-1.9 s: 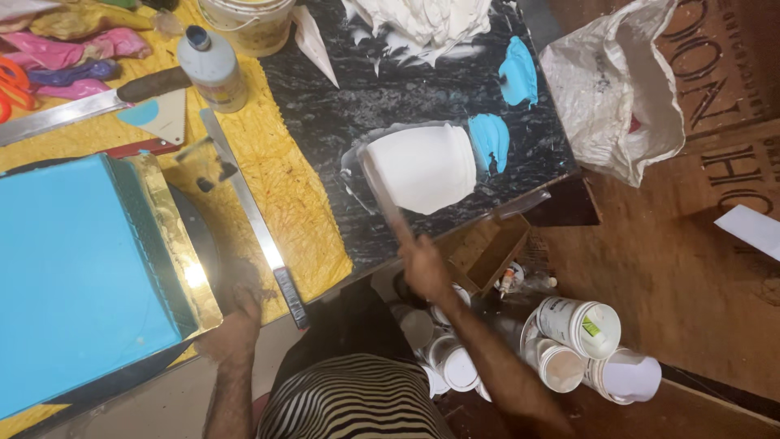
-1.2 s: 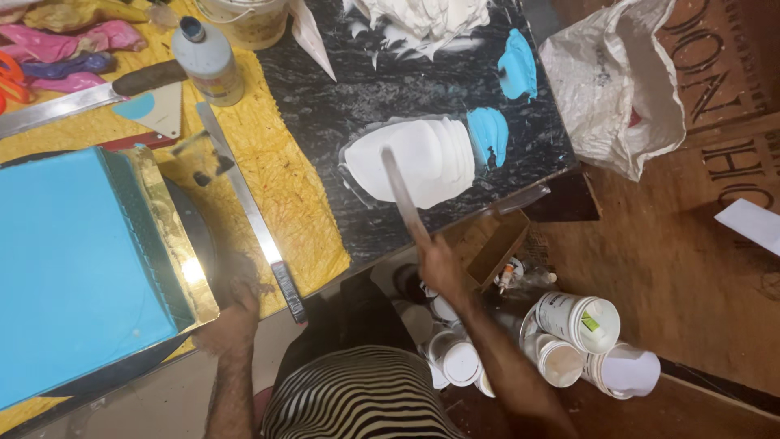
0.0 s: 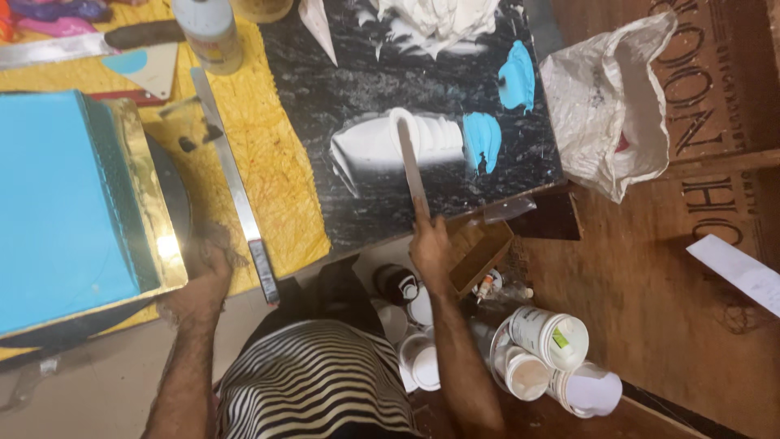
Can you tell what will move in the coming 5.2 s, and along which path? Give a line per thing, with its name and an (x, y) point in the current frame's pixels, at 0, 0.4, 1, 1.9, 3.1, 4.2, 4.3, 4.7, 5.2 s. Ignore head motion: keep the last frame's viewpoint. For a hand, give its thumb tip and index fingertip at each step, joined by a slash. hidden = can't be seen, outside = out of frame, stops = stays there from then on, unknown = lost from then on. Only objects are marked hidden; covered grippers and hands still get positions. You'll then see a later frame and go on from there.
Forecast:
blue-handled palette knife: (417, 189) (479, 185) (372, 221) (429, 165) (401, 175) stops
white piping paper: hidden hidden hidden hidden hidden (158, 421) (143, 426) (180, 434) outside
brown rag: (210, 248) (215, 237) (210, 240) (228, 282) outside hidden hidden hidden hidden
left hand: (208, 243)/(197, 242) (211, 241)/(196, 239) (208, 236)/(188, 240) (232, 299)/(210, 277) outside (112, 421)/(124, 394) (121, 432)/(130, 411) outside outside
right hand: (420, 222)/(421, 192) (476, 211)/(494, 188) (375, 238)/(374, 213) (415, 204)/(421, 183) (161, 427)/(156, 399) (196, 399)/(164, 422) (186, 402)/(136, 414) (180, 395)/(179, 387) (216, 428)/(179, 410)

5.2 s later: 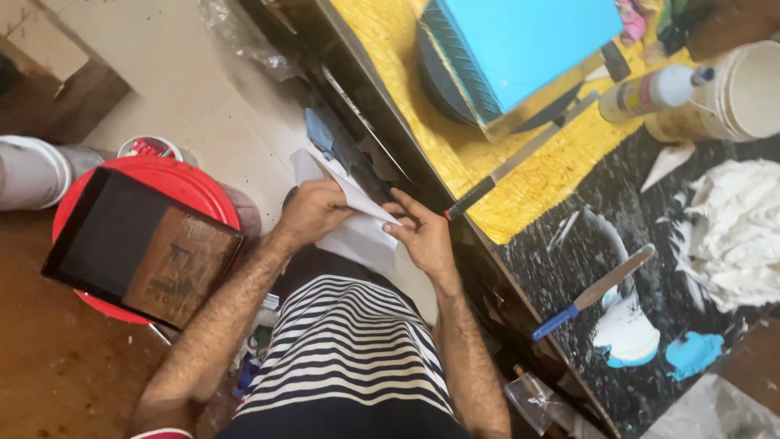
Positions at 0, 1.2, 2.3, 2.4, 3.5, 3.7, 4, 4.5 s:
blue-handled palette knife: (594, 293) (594, 293) (594, 293) (594, 293) (594, 293) (594, 293) (594, 293) (603, 332)
white piping paper: (353, 213) (379, 243) (379, 226) (382, 227) (467, 273) (461, 300) (485, 303) (479, 266)
left hand: (357, 212)/(365, 199) (359, 221)/(365, 208) (356, 206)/(353, 188) (368, 216)/(370, 206) (448, 236)/(448, 227) (457, 264)/(453, 254) (472, 262)/(469, 250) (471, 246)/(472, 240)
right hand: (387, 227)/(394, 192) (430, 246)/(431, 232) (445, 249)/(443, 239) (447, 247)/(444, 238) (531, 341)/(541, 320) (470, 326)/(474, 313) (529, 346)/(519, 334) (569, 362)/(561, 349)

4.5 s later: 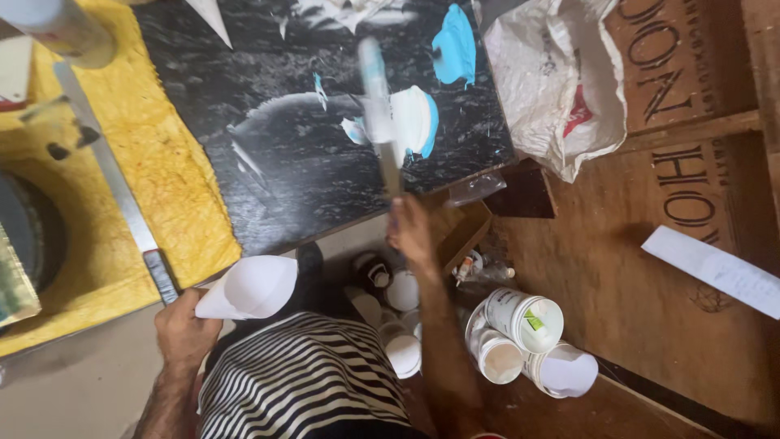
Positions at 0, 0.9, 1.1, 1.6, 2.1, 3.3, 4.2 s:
blue-handled palette knife: (385, 146) (404, 179) (369, 210) (446, 275) (377, 292) (387, 350) (418, 191)
white piping paper: (250, 289) (259, 272) (259, 266) (267, 280) (300, 294) (240, 337) (214, 293)
left hand: (218, 298)/(210, 297) (236, 282)/(224, 282) (232, 277)/(222, 273) (220, 277)/(207, 277) (259, 284)/(248, 276) (231, 305)/(202, 288) (241, 283)/(220, 256)
right hand: (395, 207)/(385, 203) (410, 199)/(418, 180) (380, 229)/(380, 206) (491, 291)/(468, 252) (428, 339)/(386, 264) (421, 388)/(399, 306) (412, 259)/(415, 219)

